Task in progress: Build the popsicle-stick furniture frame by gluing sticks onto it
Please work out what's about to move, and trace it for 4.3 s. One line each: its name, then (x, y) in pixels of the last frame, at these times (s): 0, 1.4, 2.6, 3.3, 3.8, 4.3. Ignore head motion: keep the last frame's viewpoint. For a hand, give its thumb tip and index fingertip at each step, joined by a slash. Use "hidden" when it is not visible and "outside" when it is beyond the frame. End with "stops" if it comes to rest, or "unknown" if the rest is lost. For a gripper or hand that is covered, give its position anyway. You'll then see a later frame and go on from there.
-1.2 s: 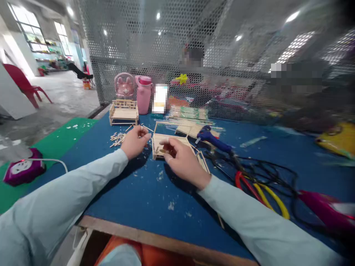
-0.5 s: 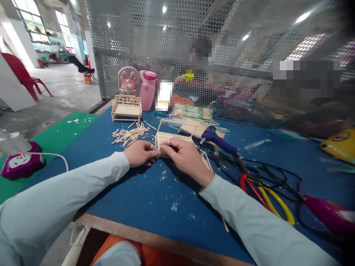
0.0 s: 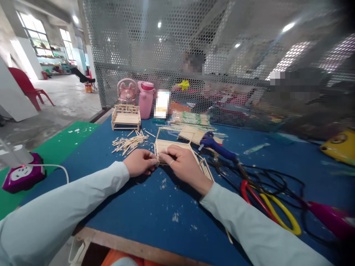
wooden stick furniture frame: (171, 145) (171, 145) (170, 145) (178, 152) stops
left hand: (159, 163)/(158, 164) (159, 164)/(158, 166) (160, 164)/(159, 167) (158, 158)/(152, 153) (184, 187)/(179, 198) (131, 127)/(125, 127)
right hand: (161, 154)/(167, 164) (162, 155)/(163, 161) (164, 154)/(160, 151) (250, 159)/(236, 182) (216, 233)/(200, 200) unknown

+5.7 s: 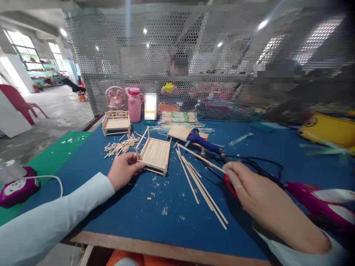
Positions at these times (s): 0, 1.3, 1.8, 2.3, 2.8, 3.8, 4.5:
long thin wooden stick: (202, 158) (164, 159) stops
left hand: (146, 163)/(141, 164) (149, 161)/(146, 155) (148, 158)/(147, 153) (149, 156)/(148, 155) (150, 156)/(148, 156) stops
right hand: (226, 170)/(222, 173) (185, 163)/(180, 162) (186, 163)/(182, 163) (186, 163)/(182, 164) stops

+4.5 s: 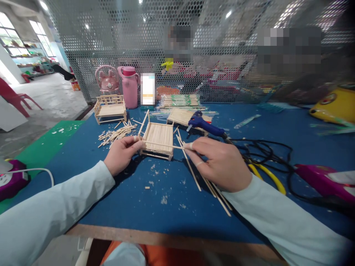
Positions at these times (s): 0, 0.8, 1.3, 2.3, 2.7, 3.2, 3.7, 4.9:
right hand: (188, 149)/(185, 152) (186, 149)/(181, 148) (183, 148)/(180, 151) (183, 148)/(179, 152) (183, 148)/(178, 152) (182, 148)/(177, 151) (180, 148)/(177, 150) (177, 147)/(176, 149)

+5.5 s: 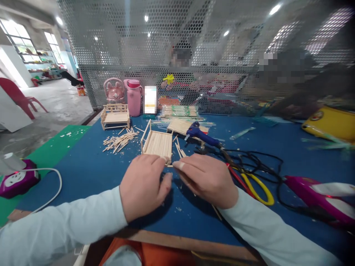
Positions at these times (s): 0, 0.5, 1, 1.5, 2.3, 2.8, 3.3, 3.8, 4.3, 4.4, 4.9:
long thin wooden stick: (169, 166) (171, 166) (194, 190) (198, 194) (200, 183) (208, 190) (187, 165) (193, 170) (190, 176) (192, 175) (197, 186)
blue-handled cutting pliers: hidden hidden (210, 158) (215, 152) (192, 166) (213, 176) (219, 202) (211, 206) (209, 208) (209, 207) (205, 217)
left hand: (167, 173)/(167, 166) (170, 171)/(163, 184) (178, 189)/(174, 204) (178, 192)/(175, 203) (187, 189)/(186, 207) (191, 199)/(197, 213) (178, 173)/(181, 187) (181, 179)/(173, 202) (191, 193)/(186, 198) (188, 192)/(182, 202) (185, 194)/(174, 213)
right hand: (178, 168)/(175, 168) (186, 176)/(179, 171) (216, 163)/(218, 168) (231, 166)/(223, 162) (206, 188)/(174, 173) (223, 193)/(194, 166) (225, 226)/(211, 185) (213, 225)/(196, 184) (225, 233)/(198, 186) (224, 233)/(197, 186) (225, 239)/(197, 191)

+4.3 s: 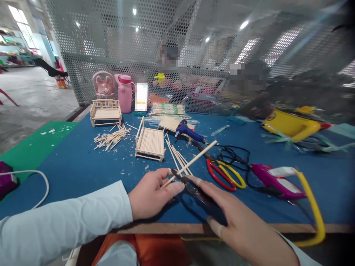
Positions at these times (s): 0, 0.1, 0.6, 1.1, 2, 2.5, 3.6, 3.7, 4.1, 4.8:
long thin wooden stick: (184, 168) (186, 168) (191, 177) (179, 188) (175, 171) (169, 145) (152, 146) stops
blue-handled cutting pliers: (199, 195) (199, 194) (196, 203) (200, 187) (207, 156) stops
left hand: (186, 183)/(181, 188) (183, 182)/(177, 192) (181, 184)/(170, 203) (182, 187)/(182, 207) (169, 168)/(168, 171) (163, 142)/(162, 137) (141, 148)/(139, 144) (142, 147)/(140, 145) (141, 145)/(139, 147) (142, 145)/(140, 148)
right hand: (211, 214)/(189, 177) (211, 214)/(188, 177) (211, 219)/(189, 181) (219, 202)/(190, 174) (187, 172)/(183, 176) (178, 147)/(170, 147) (166, 148)/(162, 148) (166, 148)/(162, 148) (166, 150)/(163, 146) (167, 149)/(164, 150)

